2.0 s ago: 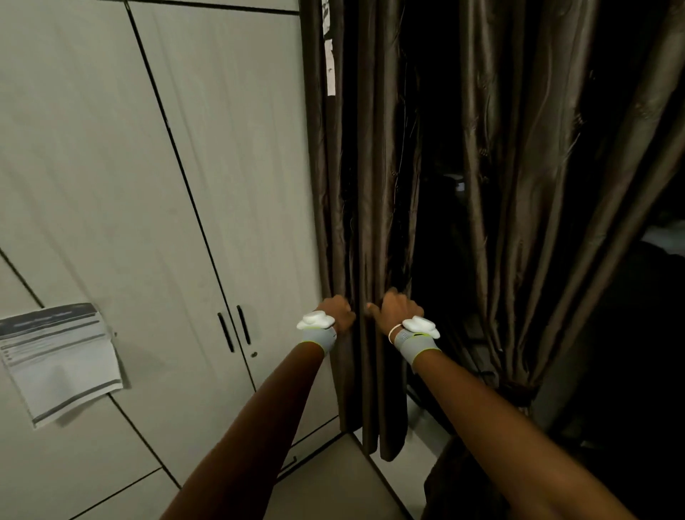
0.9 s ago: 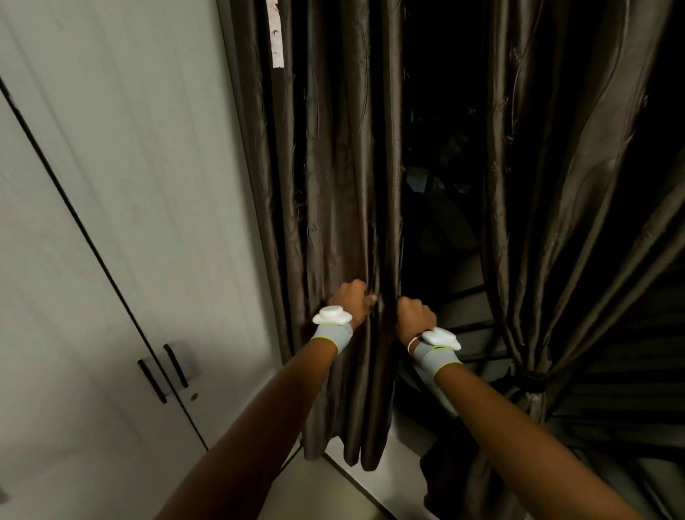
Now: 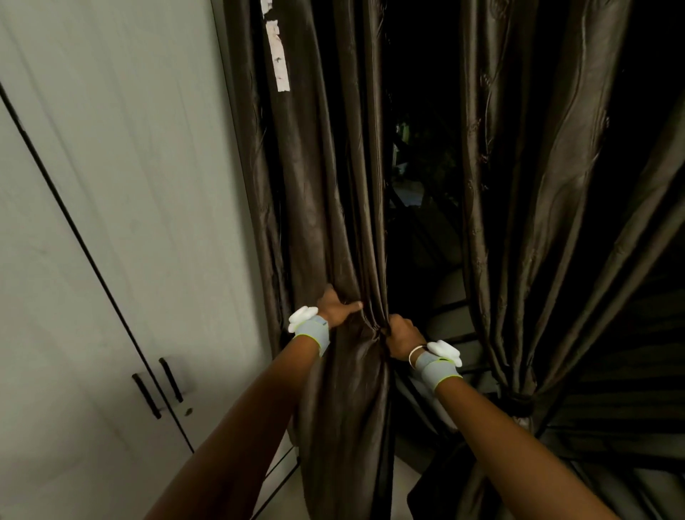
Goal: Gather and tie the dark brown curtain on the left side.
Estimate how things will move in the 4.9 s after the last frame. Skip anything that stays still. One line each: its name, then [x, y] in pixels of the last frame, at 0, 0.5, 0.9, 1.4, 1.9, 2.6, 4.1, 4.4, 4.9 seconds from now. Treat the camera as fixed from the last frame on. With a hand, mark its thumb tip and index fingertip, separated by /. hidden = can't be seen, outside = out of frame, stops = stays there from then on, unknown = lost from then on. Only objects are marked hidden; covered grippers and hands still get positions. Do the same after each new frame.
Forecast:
left hand: [363, 305]/[332, 292] [373, 317]/[360, 310] [361, 342]/[353, 333] [356, 317]/[336, 309] [373, 322]/[362, 310] [358, 334]/[354, 328] [358, 337]/[357, 333] [352, 323]/[326, 304] [354, 322]/[340, 319]
right hand: [384, 334]/[389, 326] [377, 331]/[386, 319] [354, 348]/[360, 324] [374, 345]/[380, 335] [369, 341]/[381, 323] [359, 344]/[363, 330] [362, 342]/[369, 322] [364, 343]/[370, 331] [367, 338]/[374, 321]

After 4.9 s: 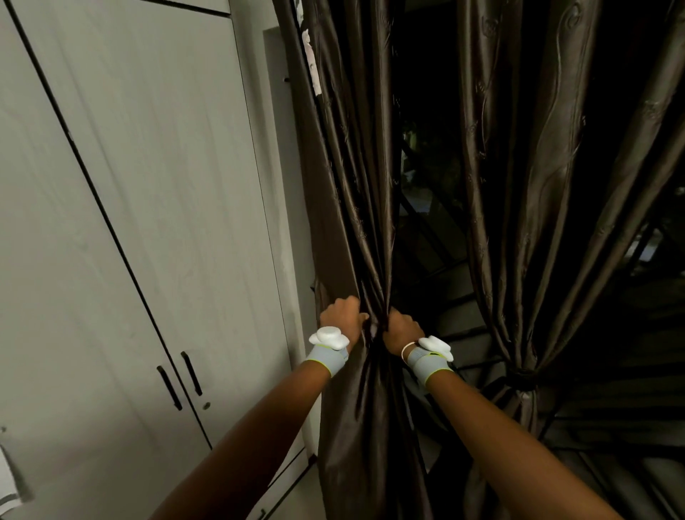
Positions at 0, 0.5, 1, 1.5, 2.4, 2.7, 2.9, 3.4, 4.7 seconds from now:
left hand: [365, 312]/[352, 309] [355, 324]/[361, 326] [347, 299]/[332, 307] [352, 304]/[344, 305] [344, 299]/[335, 300] [345, 306]/[343, 306] [344, 308]/[343, 311] [350, 314]/[335, 311] [372, 303]/[353, 303]
right hand: [377, 328]/[384, 313] [366, 327]/[372, 314] [369, 328]/[375, 319] [365, 327]/[372, 309] [361, 327]/[370, 320] [335, 332]/[347, 315] [342, 324]/[356, 315] [350, 325]/[364, 321] [358, 324]/[366, 315]

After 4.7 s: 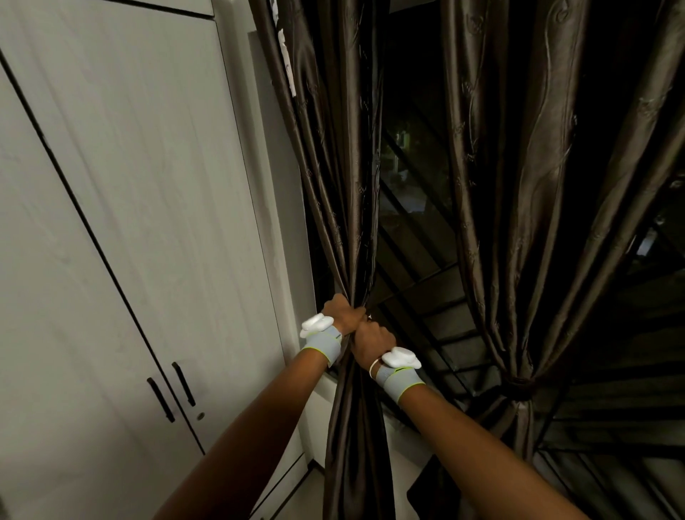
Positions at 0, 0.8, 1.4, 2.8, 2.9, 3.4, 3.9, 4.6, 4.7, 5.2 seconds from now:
dark brown curtain: [353, 263] [346, 266] [351, 267] [351, 267] [351, 267] [350, 266] [333, 267] [331, 271] stops
brown fabric tieback strap: hidden [369, 321] [379, 310] [346, 326] [346, 325] [353, 320] [351, 316] [347, 313] [348, 312] [340, 316]
left hand: [364, 309]/[346, 309] [354, 312]/[345, 310] [356, 305]/[342, 308] [363, 318]/[351, 324] [355, 317]/[349, 323] [351, 310]/[346, 329] [328, 320]/[329, 318] [340, 313]/[335, 311] [342, 315]/[339, 315] [334, 317]/[335, 321]
right hand: [351, 331]/[360, 321] [378, 334]/[377, 325] [372, 315]/[381, 320] [358, 326]/[350, 316] [355, 321]/[353, 316] [335, 337]/[355, 324] [357, 322]/[357, 313] [357, 312]/[355, 302] [358, 311]/[355, 300] [347, 309]/[350, 303]

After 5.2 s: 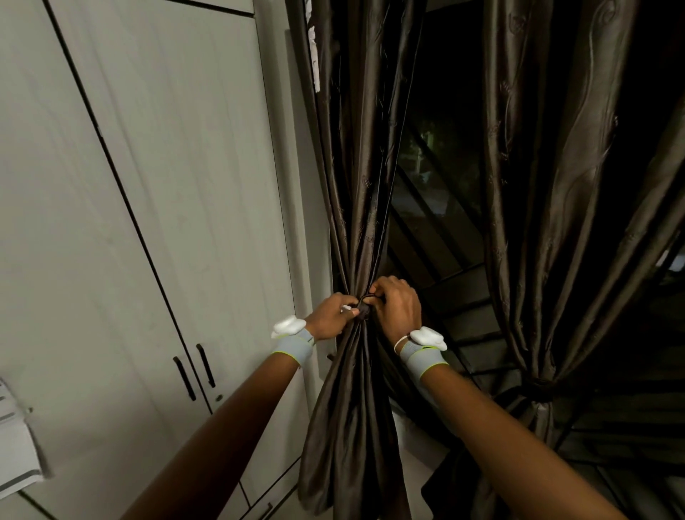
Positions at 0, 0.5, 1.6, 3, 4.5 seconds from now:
dark brown curtain: [358, 268] [348, 267] [353, 261] [360, 260] [372, 256]
left hand: [356, 308]/[357, 313] [342, 306]/[344, 301] [358, 312]/[353, 313] [344, 296]/[337, 298] [380, 292]/[362, 291]
right hand: [370, 301]/[373, 296] [357, 320]/[356, 297] [353, 325]/[365, 290] [376, 311]/[391, 305] [370, 302]/[387, 294]

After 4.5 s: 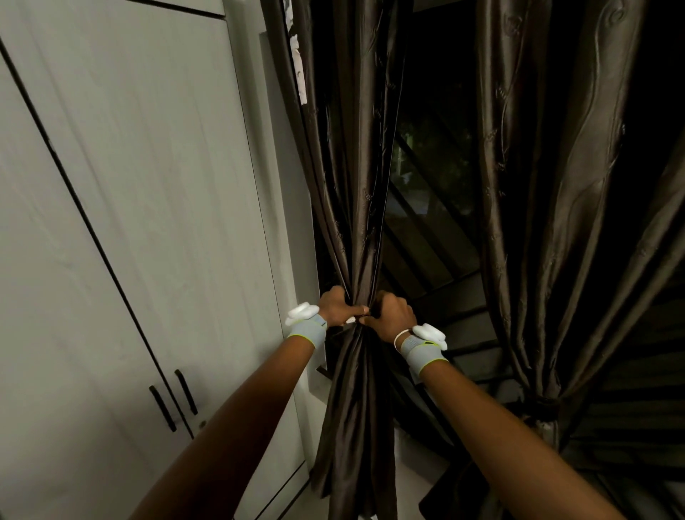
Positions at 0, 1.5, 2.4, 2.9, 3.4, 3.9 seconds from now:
dark brown curtain: [360, 270] [359, 255] [344, 249] [352, 253] [354, 261] [374, 269]
brown fabric tieback strap: [360, 317] [363, 293] [349, 274] [350, 268] [354, 277] [375, 288]
left hand: [370, 309]/[350, 306] [368, 284]/[350, 289] [350, 268]/[342, 268] [350, 263]/[344, 266] [356, 273]/[348, 277] [373, 287]/[372, 277]
right hand: [360, 320]/[377, 311] [366, 292]/[379, 282] [351, 277]/[362, 262] [350, 274]/[364, 258] [355, 282]/[366, 274] [373, 293]/[379, 288]

